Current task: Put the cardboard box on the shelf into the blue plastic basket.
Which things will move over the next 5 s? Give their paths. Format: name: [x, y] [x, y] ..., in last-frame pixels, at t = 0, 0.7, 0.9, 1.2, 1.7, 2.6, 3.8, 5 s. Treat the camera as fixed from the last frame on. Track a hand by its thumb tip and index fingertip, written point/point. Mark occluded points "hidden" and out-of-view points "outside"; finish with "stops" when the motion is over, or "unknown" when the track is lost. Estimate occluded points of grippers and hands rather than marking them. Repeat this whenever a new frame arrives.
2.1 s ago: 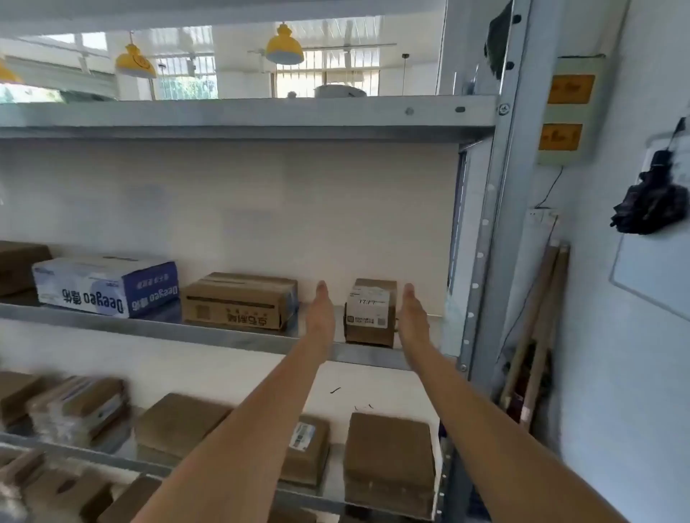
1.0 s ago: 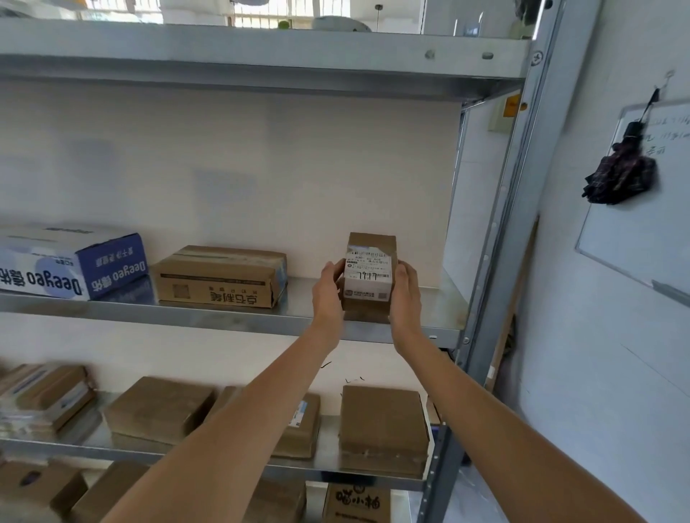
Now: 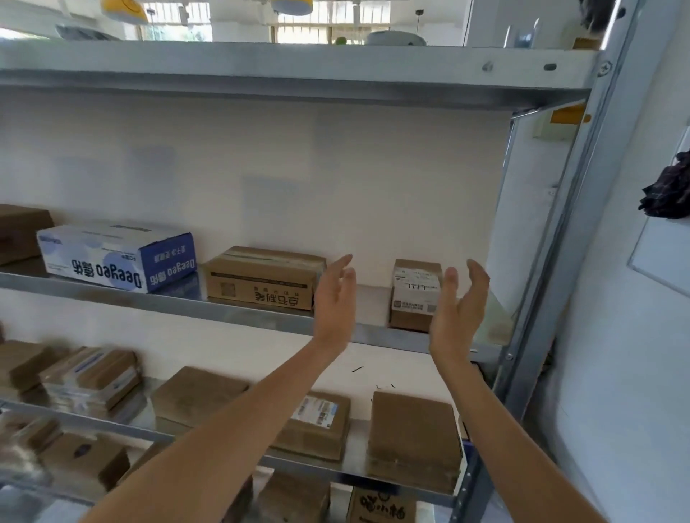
flat brown box with blue tape: [264, 278] [257, 276] [258, 278] [255, 268] [260, 248] [260, 256] [259, 278] [259, 278]
white and blue Deeyeo box: [116, 257] [116, 257] [116, 257] [116, 257] [116, 257] [116, 257] [116, 257] [109, 232]
left hand: [349, 268]/[352, 255] [212, 250]/[219, 253] [212, 251]/[222, 256] [203, 244]/[215, 247] [204, 229]/[216, 235] [208, 238]/[225, 249] [22, 231]/[28, 218] [24, 219]/[43, 220]
right hand: [454, 270]/[467, 260] [308, 262]/[330, 266] [307, 260]/[323, 269] [316, 251]/[310, 261] [331, 241]/[321, 246] [324, 252]/[312, 255] [161, 255]/[178, 242] [157, 221]/[156, 229]

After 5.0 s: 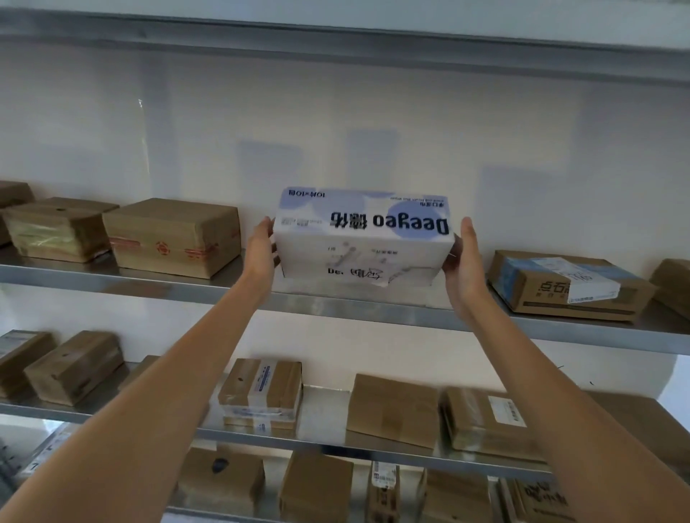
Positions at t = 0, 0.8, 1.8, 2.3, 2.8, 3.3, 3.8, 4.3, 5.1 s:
white and blue Deeyeo box: [362, 235] [365, 216] [371, 198] [377, 236] [403, 231] [592, 297] outside outside hidden
left hand: [269, 222]/[291, 223] [290, 208]/[297, 211] [297, 172]/[280, 179] [282, 212]/[286, 202] [311, 201]/[311, 186] [468, 242]/[479, 229] outside outside outside
right hand: [459, 224]/[427, 231] [435, 215]/[435, 199] [480, 183]/[475, 188] [437, 228]/[442, 222] [477, 219]/[473, 217] outside outside unknown

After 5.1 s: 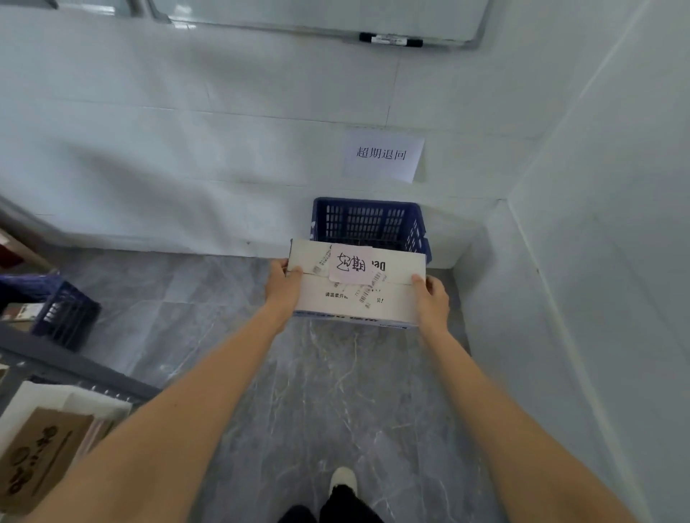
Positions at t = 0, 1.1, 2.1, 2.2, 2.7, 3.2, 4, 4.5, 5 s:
white and blue Deeyeo box: [356, 283] [374, 195] [347, 234] [347, 234] [349, 221] [349, 221] hidden hidden hidden
left hand: [294, 268]/[292, 264] [342, 196]/[345, 194] [328, 231]/[323, 234] [330, 231]/[324, 232] [340, 192]/[331, 183] [318, 118]/[304, 104] [119, 98]/[47, 77] outside unknown
right hand: [418, 276]/[419, 276] [407, 197]/[401, 197] [372, 237]/[367, 238] [371, 237]/[366, 239] [362, 195]/[368, 196] [320, 114]/[325, 109] [149, 89]/[116, 66] outside unknown

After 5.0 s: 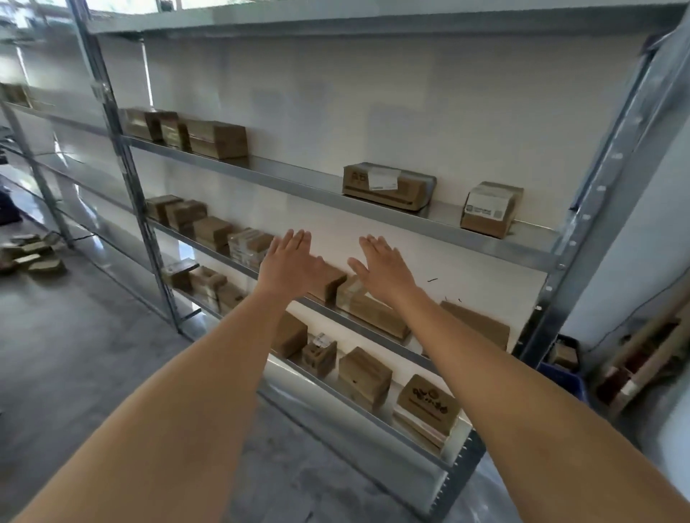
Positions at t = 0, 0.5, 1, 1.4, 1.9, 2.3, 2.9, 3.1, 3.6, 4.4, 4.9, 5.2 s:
brown box with red-printed tape: [217, 139] [217, 139] [217, 139] [217, 139] [217, 139] [217, 139] [211, 137] [205, 123] [207, 122] [212, 137] stops
left hand: [322, 253]/[308, 227] [245, 214]/[231, 195] [200, 183]/[187, 166] [181, 162]/[168, 148] [182, 141]/[175, 128] [185, 140]/[182, 131] [190, 134]/[195, 131] [183, 111]/[186, 110] [187, 107]/[198, 107] [199, 119]/[208, 130] [169, 105]/[178, 109] [145, 112]/[150, 111]
right hand: [352, 258]/[362, 235] [285, 211]/[292, 196] [240, 184]/[249, 170] [220, 160]/[227, 148] [221, 145]/[233, 135] [224, 150]/[238, 142] [217, 146]/[231, 136] [218, 126]/[225, 125] [212, 110]/[229, 123] [219, 122]/[241, 142] [199, 112]/[212, 107] [165, 136]/[178, 132]

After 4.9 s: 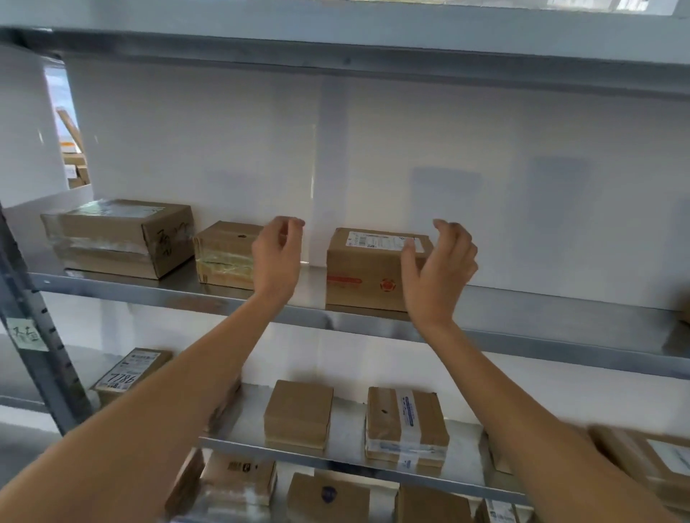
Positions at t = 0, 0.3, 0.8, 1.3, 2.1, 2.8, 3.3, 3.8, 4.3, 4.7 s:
small taped brown box with pink note: [230, 254] [230, 254] [238, 255] [225, 244] [201, 206] [237, 231] [231, 208] [289, 211] [558, 361] outside
left hand: [294, 219]/[306, 224] [188, 234]/[189, 227] [197, 238]/[206, 246] [178, 220]/[201, 226] [193, 219]/[217, 228] [186, 214]/[206, 211] [177, 206]/[198, 196] [233, 205]/[255, 198] [478, 325]/[508, 320] outside
right hand: [411, 237]/[434, 223] [259, 284]/[276, 266] [256, 271]/[274, 261] [259, 225]/[252, 239] [210, 223]/[265, 226] [272, 208]/[294, 218] [266, 196]/[278, 189] [329, 209]/[337, 206] [685, 400]/[626, 370] outside

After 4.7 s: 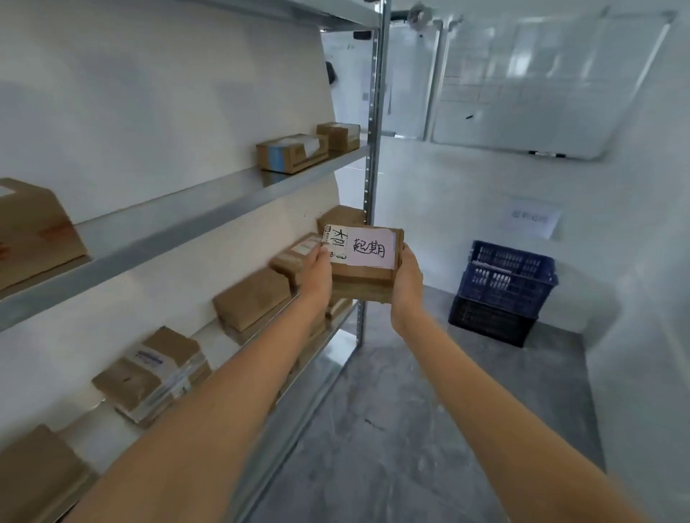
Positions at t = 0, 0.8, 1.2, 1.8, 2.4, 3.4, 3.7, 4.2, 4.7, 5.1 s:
small taped brown box with pink note: [361, 262] [484, 273] [504, 266] [519, 243] [529, 227] [543, 233] [543, 243] [532, 268] [525, 278] [527, 272]
left hand: [325, 252]/[341, 245] [457, 261]/[467, 261] [480, 255]/[488, 252] [498, 234]/[502, 235] [513, 221]/[515, 223] [531, 231]/[527, 236] [532, 240]/[527, 246] [522, 267]/[523, 272] [516, 278]/[510, 280] [522, 269]/[516, 268]
right hand: [404, 251]/[380, 247] [515, 268]/[499, 266] [530, 263]/[523, 264] [541, 241]/[530, 240] [546, 226]/[539, 225] [554, 234]/[550, 239] [552, 244]/[547, 248] [543, 270]/[537, 271] [533, 280]/[528, 279] [534, 276]/[536, 285]

